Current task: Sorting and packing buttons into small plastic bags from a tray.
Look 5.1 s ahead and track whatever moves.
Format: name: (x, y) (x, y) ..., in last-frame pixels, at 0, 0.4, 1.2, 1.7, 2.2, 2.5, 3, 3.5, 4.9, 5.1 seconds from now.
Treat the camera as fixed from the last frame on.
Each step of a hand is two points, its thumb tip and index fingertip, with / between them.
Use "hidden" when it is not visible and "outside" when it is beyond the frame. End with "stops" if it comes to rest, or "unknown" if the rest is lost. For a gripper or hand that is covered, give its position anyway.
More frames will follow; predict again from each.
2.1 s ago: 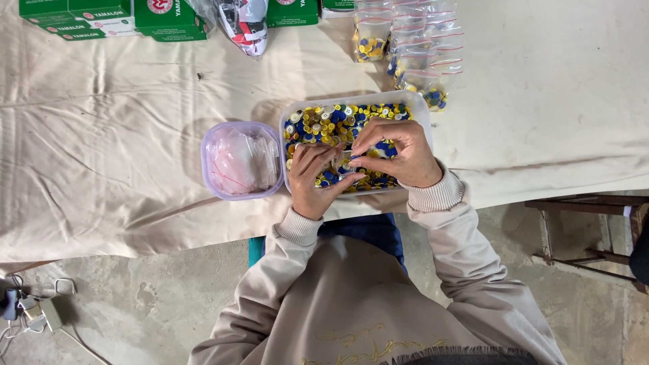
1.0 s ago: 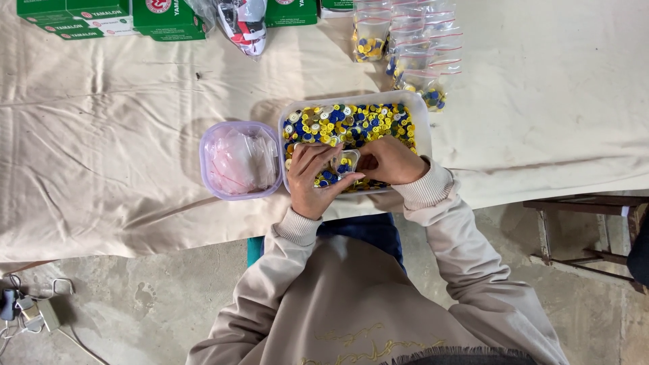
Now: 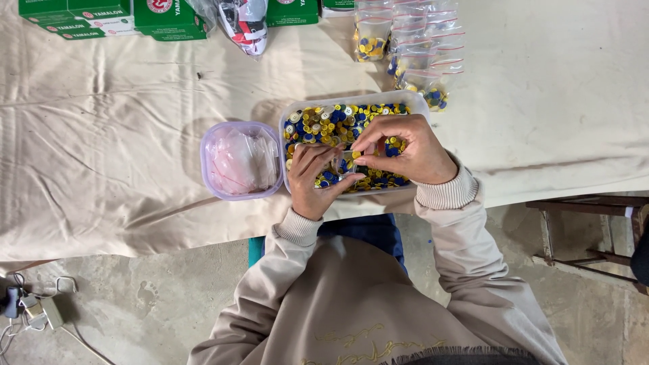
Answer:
small zip bag filled with buttons: (345, 163) (346, 163) (345, 164) (345, 164) (346, 163) (345, 162) (345, 163) (344, 164) (365, 150) (366, 150)
blue button: hidden hidden hidden hidden hidden hidden (370, 140) (346, 162) hidden hidden
left hand: (359, 170)/(341, 147) (361, 172)/(343, 146) (361, 172)/(342, 146) (361, 172)/(343, 147) (361, 172)/(341, 146) (361, 171)/(342, 146) (361, 171)/(342, 146) (360, 171)/(342, 146) (369, 145)/(376, 147) (359, 135)/(372, 142)
right hand: (356, 161)/(355, 151) (367, 136)/(366, 123) (358, 166)/(360, 168) (355, 151)/(359, 144) (367, 158)/(361, 153) (357, 163)/(356, 163) (369, 147)/(368, 135) (349, 162)/(349, 152) (371, 140)/(369, 140) (373, 136)/(374, 136)

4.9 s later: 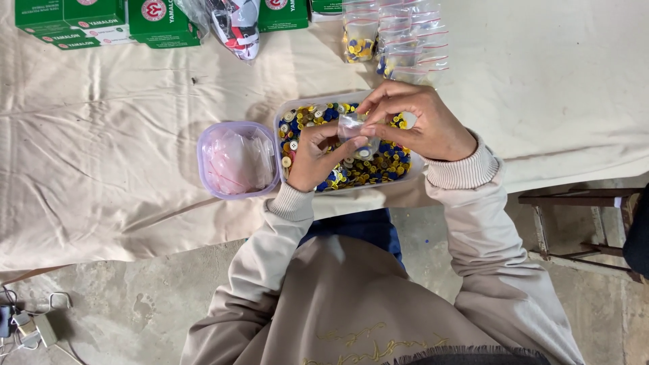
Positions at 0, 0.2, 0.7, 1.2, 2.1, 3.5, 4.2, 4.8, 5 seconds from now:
small zip bag filled with buttons: (357, 136) (358, 137) (367, 117) (357, 50) (365, 50) (361, 45) stops
small clear zip bag: hidden hidden hidden hidden (238, 152) (237, 154) (330, 136) (343, 160) (339, 167)
left hand: (361, 136)/(368, 138) (351, 128)/(364, 134) (358, 148)/(349, 115) (241, 146)/(219, 130) (234, 159)/(218, 147) (211, 152)/(216, 152) (318, 152)/(283, 133) (334, 164)/(336, 170) (328, 165)/(326, 174)
right hand: (363, 129)/(361, 129) (364, 125)/(365, 125) (380, 88)/(371, 89) (370, 39)/(364, 41) (375, 35)/(377, 36) (357, 118)/(359, 111) (343, 151)/(346, 156) (345, 173)/(347, 173) (348, 161)/(348, 167)

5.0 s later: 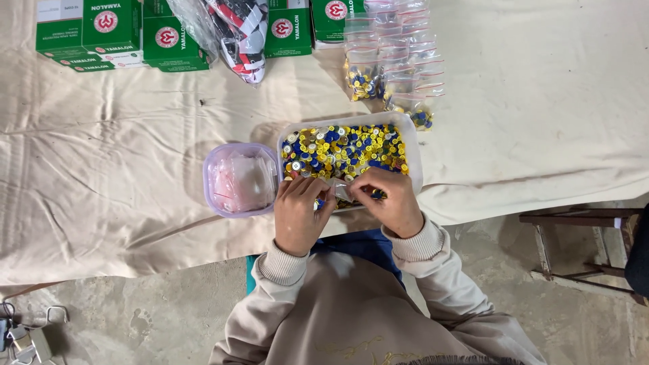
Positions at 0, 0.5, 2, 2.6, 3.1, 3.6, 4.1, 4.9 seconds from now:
small clear zip bag: (341, 190) (344, 183) (349, 177) (327, 174) (331, 176) (336, 176) (336, 174) (328, 174)
left hand: (330, 188)/(328, 196) (348, 194)/(344, 160) (357, 185)/(346, 162) (340, 180)/(322, 160) (343, 183)/(326, 164) (344, 182)/(327, 166) (341, 180)/(329, 160) (342, 182)/(322, 159)
right hand: (349, 184)/(349, 190) (356, 181)/(347, 188) (351, 183)/(358, 169) (356, 183)/(354, 170) (353, 170)/(352, 161) (336, 176)/(339, 161) (342, 185)/(346, 186) (340, 184)/(341, 179)

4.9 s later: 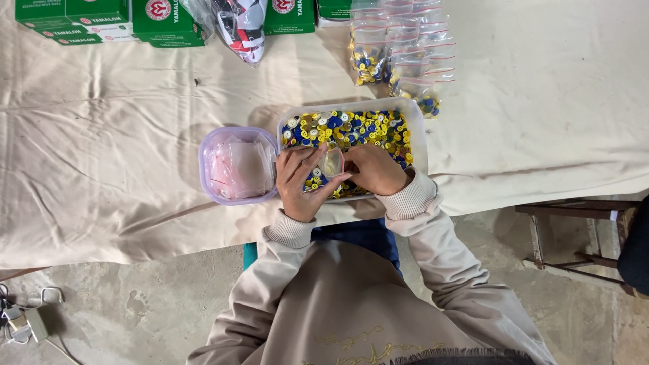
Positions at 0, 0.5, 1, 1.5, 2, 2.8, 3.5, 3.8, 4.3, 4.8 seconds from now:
right hand: (342, 171)/(343, 166) (349, 170)/(348, 167) (356, 162)/(353, 151) (348, 161)/(346, 148) (347, 160)/(345, 150) (347, 164)/(346, 161) (356, 156)/(354, 146) (339, 158)/(335, 151) (349, 131)/(346, 125) (346, 138)/(345, 138)

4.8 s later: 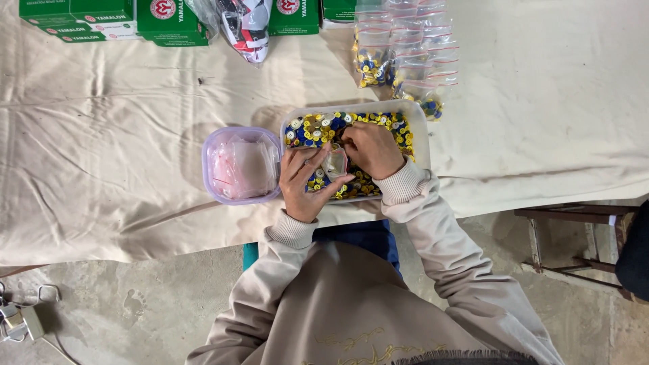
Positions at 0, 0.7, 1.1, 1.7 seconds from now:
right hand: (348, 140)/(348, 140) (355, 158)/(356, 149) (346, 169)/(346, 153) (354, 150)/(351, 136)

